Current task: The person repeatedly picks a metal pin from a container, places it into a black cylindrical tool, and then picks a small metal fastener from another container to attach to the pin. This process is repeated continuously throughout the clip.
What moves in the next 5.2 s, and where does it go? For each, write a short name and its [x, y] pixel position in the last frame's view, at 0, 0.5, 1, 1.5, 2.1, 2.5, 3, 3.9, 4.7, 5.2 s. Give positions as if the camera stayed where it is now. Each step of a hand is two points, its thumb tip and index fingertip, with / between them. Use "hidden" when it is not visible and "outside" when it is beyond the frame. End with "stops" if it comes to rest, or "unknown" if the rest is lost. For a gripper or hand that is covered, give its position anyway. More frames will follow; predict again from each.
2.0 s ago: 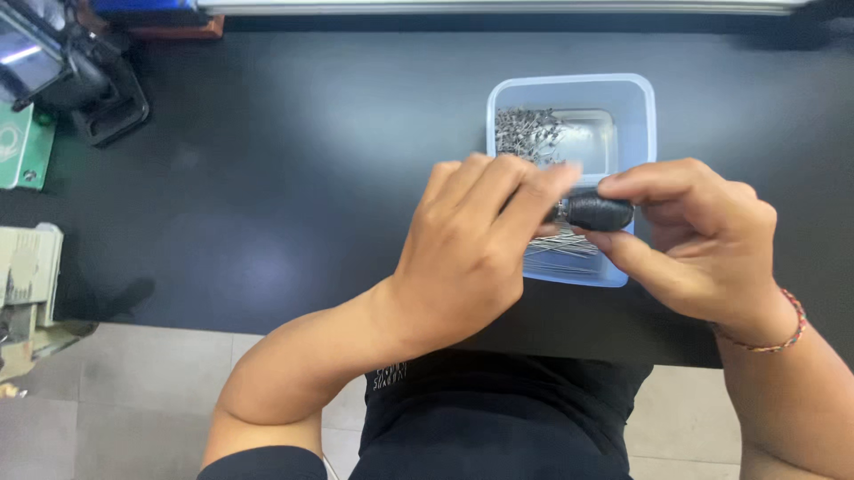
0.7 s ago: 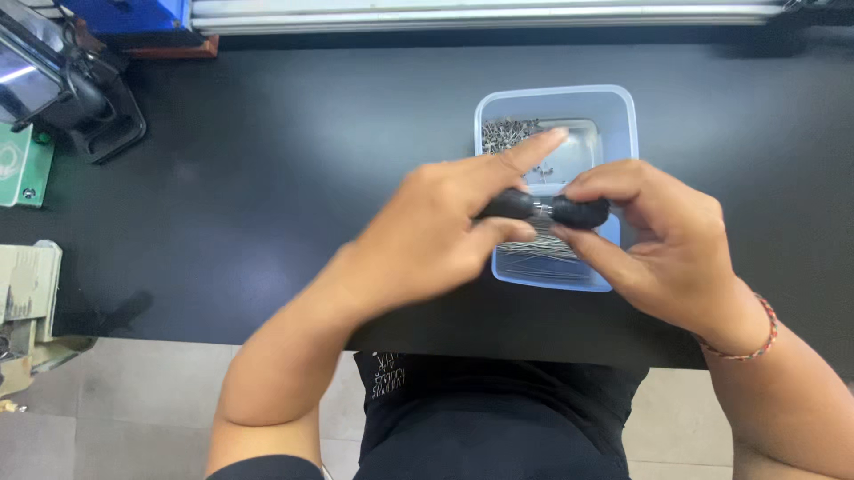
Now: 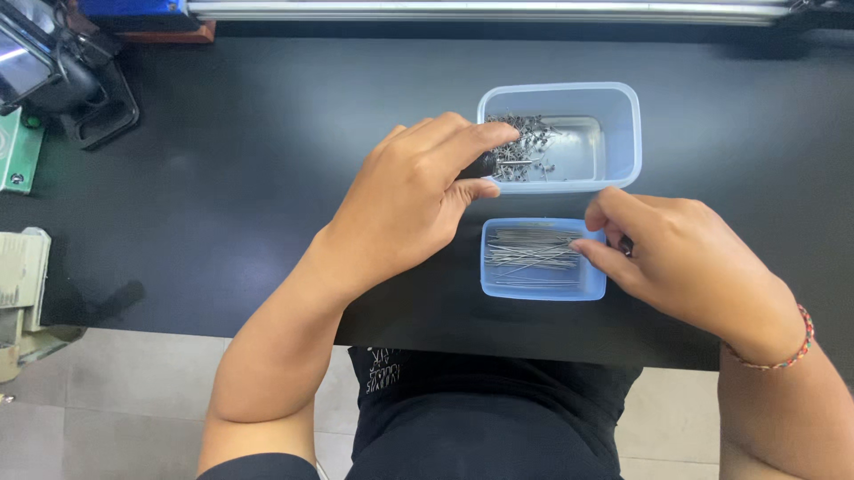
black winding tool with metal rod: [483, 165] [491, 169] [511, 248] [530, 248] [525, 205] [528, 211] [534, 218] [506, 208] [514, 212] [537, 213]
black oval socket handle: [626, 245] hidden hidden hidden [594, 212] [572, 211] [584, 217] [582, 217] [592, 225] [588, 218]
thin metal wire: hidden hidden [585, 251] [583, 226] [533, 202] [542, 208] [553, 216] [554, 222] [555, 235] [553, 212]
left hand: [480, 183]/[509, 138] [492, 184]/[520, 141] [533, 275]/[541, 240] [546, 275]/[567, 249] [510, 203]/[528, 191] [525, 212]/[543, 191] [551, 224]/[552, 192] [510, 199]/[556, 193] [519, 209]/[572, 204] [535, 198]/[580, 151]
right hand: [586, 252]/[607, 233] [590, 257]/[578, 274] [598, 235]/[601, 265] [582, 238]/[570, 242] [600, 231]/[617, 179] [583, 224]/[580, 210] [602, 214]/[578, 256] [576, 248]/[597, 199] [620, 174]/[603, 284] [562, 240]/[588, 195]

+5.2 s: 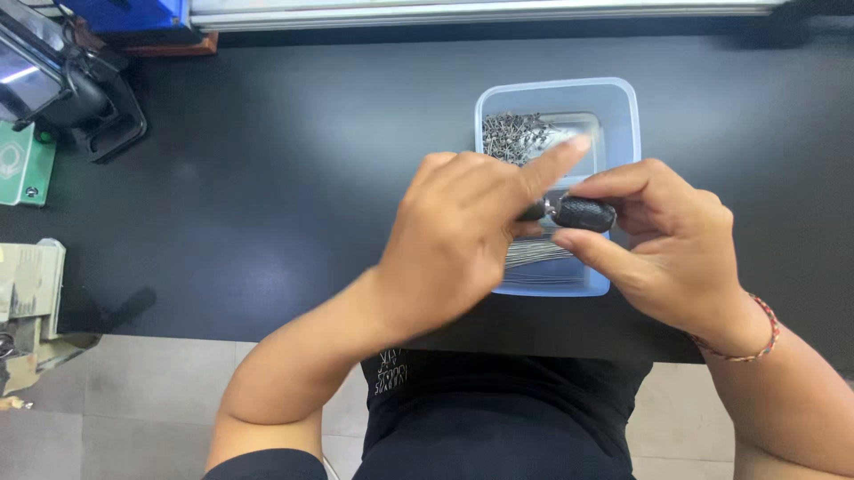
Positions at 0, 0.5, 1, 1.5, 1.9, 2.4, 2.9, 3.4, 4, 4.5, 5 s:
black winding tool with metal rod: [531, 211] [444, 129] [490, 216] [495, 238] [522, 254] [521, 205] [526, 212] [536, 222] [506, 213] stops
black oval socket handle: [584, 215] [618, 227] [655, 240] [649, 248] [647, 241] [618, 227] [572, 210] [578, 220] [581, 221] stops
thin metal wire: hidden hidden hidden [582, 237] [580, 226] [530, 196] [539, 206] [546, 223] [543, 248] [548, 239] [547, 227]
left hand: [530, 197]/[570, 149] [424, 126]/[475, 127] [495, 238]/[535, 198] [506, 258]/[531, 233] [540, 285]/[549, 259] [509, 205]/[526, 190] [511, 202]/[539, 191] [511, 203]/[562, 182] [494, 201]/[558, 200] [497, 203]/[562, 197] [513, 209]/[565, 198]
right hand: [559, 237]/[583, 192] [534, 258]/[577, 264] [600, 226]/[600, 228] [596, 223]/[588, 233] [581, 230]/[573, 240] [614, 234]/[610, 238] [582, 223]/[586, 198] [602, 185]/[582, 278] [604, 168]/[602, 274] [610, 171]/[607, 269] [610, 181]/[601, 278]

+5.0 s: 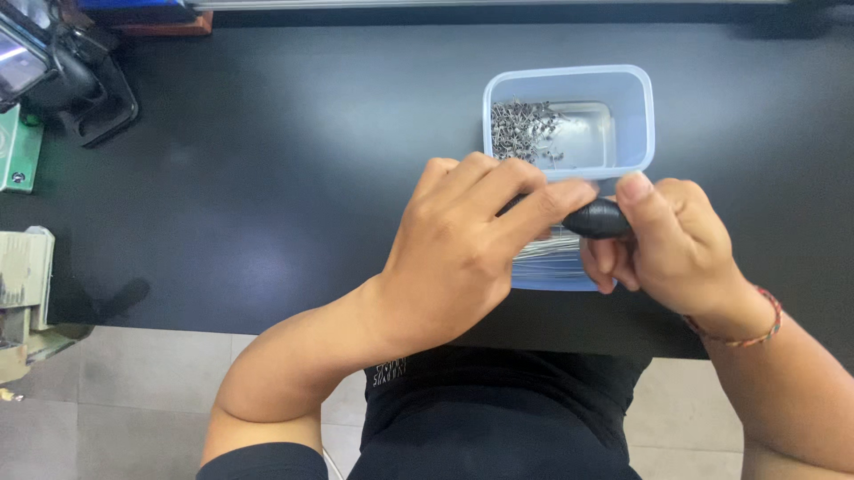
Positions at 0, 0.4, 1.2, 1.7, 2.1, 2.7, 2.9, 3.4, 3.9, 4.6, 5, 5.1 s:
black winding tool with metal rod: [516, 205] [546, 213] [506, 173] [533, 256] [541, 242] [532, 200] [529, 199] [539, 211] [542, 219] [523, 209] [547, 213] [525, 215]
black oval socket handle: [596, 219] [597, 215] [634, 237] [663, 255] [636, 229] [605, 199] [607, 196] [585, 210] [596, 215] [603, 218] [601, 216] [610, 228]
thin metal wire: hidden hidden hidden [592, 237] [579, 232] [543, 194] [540, 193] [555, 204] [561, 215] [562, 248] [563, 213] [570, 249]
left hand: [525, 202]/[581, 191] [519, 187]/[571, 153] [504, 186]/[540, 123] [554, 297]/[569, 251] [560, 269]/[587, 239] [520, 190]/[542, 181] [516, 186]/[540, 177] [543, 208]/[554, 188] [555, 213]/[559, 197] [512, 194]/[578, 195] [545, 202]/[584, 152] [519, 196]/[588, 201]
right hand: [627, 174]/[612, 274] [570, 237]/[595, 193] [565, 244]/[578, 264] [583, 240]/[574, 243] [585, 230]/[593, 228] [605, 220]/[617, 193] [603, 221]/[618, 187] [628, 204]/[596, 209] [613, 214]/[579, 217] [629, 169]/[628, 275] [617, 213]/[621, 256] [645, 181]/[621, 290]

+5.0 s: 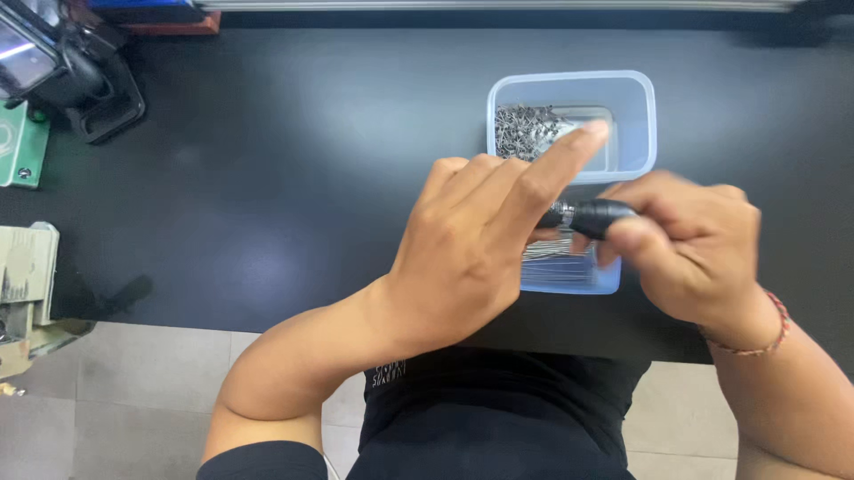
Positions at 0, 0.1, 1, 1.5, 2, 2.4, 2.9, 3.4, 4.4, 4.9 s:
black winding tool with metal rod: [550, 216] [528, 218] [551, 218] [478, 137] [497, 228] [538, 255] [534, 207] [540, 210] [545, 214] [543, 217]
black oval socket handle: [603, 219] [612, 231] [603, 219] [627, 232] [655, 247] [642, 240] [626, 232] [586, 210] [593, 216] [596, 218]
thin metal wire: [566, 216] [572, 251] [567, 215] hidden hidden hidden hidden hidden hidden hidden
thin metal wire: hidden hidden hidden hidden hidden [603, 222] [544, 202] [553, 205] [560, 212] [561, 212]
left hand: [548, 205]/[588, 156] [522, 198]/[591, 204] [523, 188]/[587, 144] [449, 136]/[495, 89] [508, 250]/[535, 228] [556, 287]/[572, 256] [516, 196]/[542, 193] [540, 206]/[553, 189] [540, 190]/[577, 145] [549, 199]/[576, 144]
right hand: [619, 216]/[623, 258] [648, 185]/[622, 292] [577, 236]/[602, 194] [551, 239]/[562, 237] [601, 225]/[599, 224] [599, 223]/[587, 239] [627, 249]/[616, 236] [603, 221]/[599, 200] [622, 199]/[608, 263] [611, 217]/[596, 225]

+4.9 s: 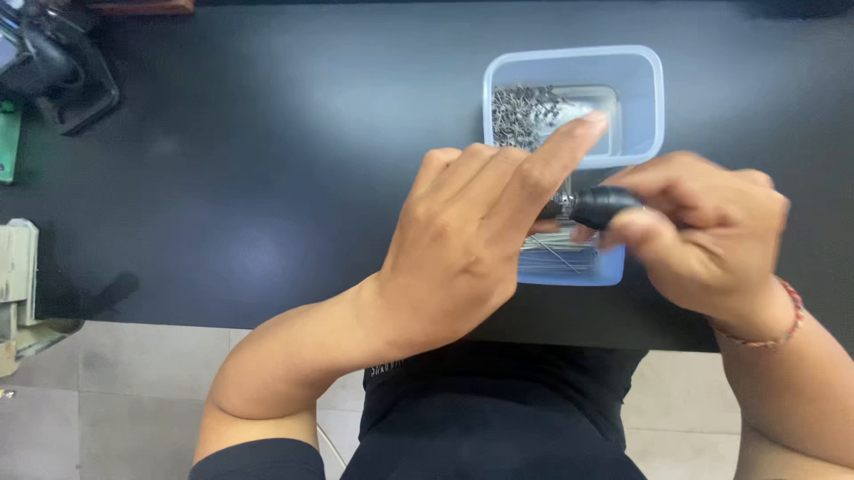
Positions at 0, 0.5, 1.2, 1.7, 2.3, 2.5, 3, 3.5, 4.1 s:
black winding tool with metal rod: [548, 209] [548, 209] [538, 208] [526, 211] [537, 206] [479, 127] [495, 185] [542, 243] [538, 194]
black oval socket handle: [604, 208] [607, 208] [610, 216] [622, 219] [640, 214] [644, 221] [654, 236] [675, 245] [632, 213]
thin metal wire: hidden hidden hidden hidden hidden hidden hidden [603, 218] [552, 188]
left hand: [554, 189]/[585, 128] [566, 207]/[588, 129] [548, 224]/[593, 137] [541, 240]/[575, 146] [551, 225]/[576, 146] [450, 115]/[494, 79] [493, 198]/[521, 165] [560, 277]/[571, 236] [528, 204]/[555, 172]
right hand: [621, 208]/[604, 215] [611, 223]/[611, 193] [582, 244]/[613, 189] [584, 224]/[568, 206] [596, 215]/[602, 191] [564, 226]/[573, 226] [613, 222]/[606, 222] [615, 202]/[590, 228] [611, 232]/[645, 221]

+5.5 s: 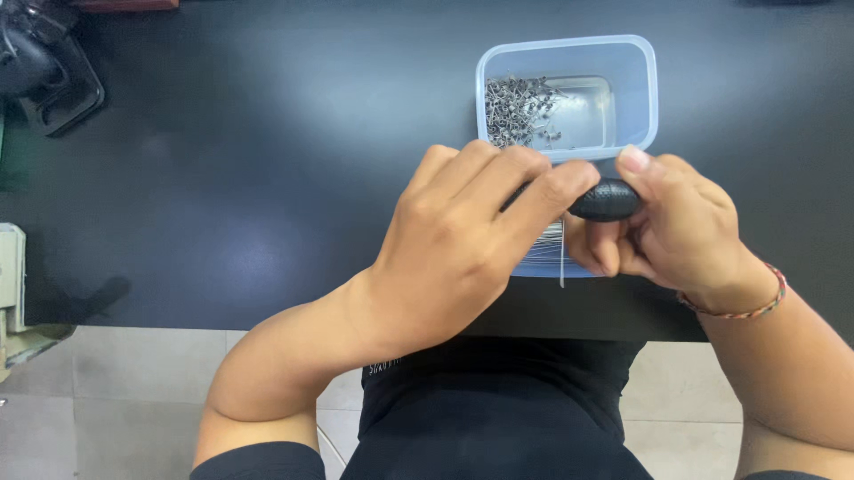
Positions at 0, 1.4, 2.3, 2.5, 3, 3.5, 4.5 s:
black winding tool with metal rod: [518, 196] [544, 198] [477, 128] [474, 122] [503, 163] [525, 236] [526, 187]
black oval socket handle: [604, 200] [603, 198] [650, 178] hidden hidden hidden [638, 206]
thin metal wire: [562, 248] [562, 196] hidden hidden hidden hidden hidden
thin metal wire: hidden hidden hidden hidden hidden [580, 233] [546, 181]
left hand: [530, 180]/[580, 175] [562, 190]/[581, 113] [469, 139]/[507, 67] [467, 135]/[500, 62] [518, 187]/[548, 112] [554, 286]/[559, 229] [531, 206]/[550, 173]
right hand: [631, 150]/[607, 262] [604, 213]/[609, 180] [628, 182]/[657, 177] [538, 241]/[552, 229] [579, 241]/[585, 252] [620, 216]/[600, 237] [646, 229]/[618, 213]

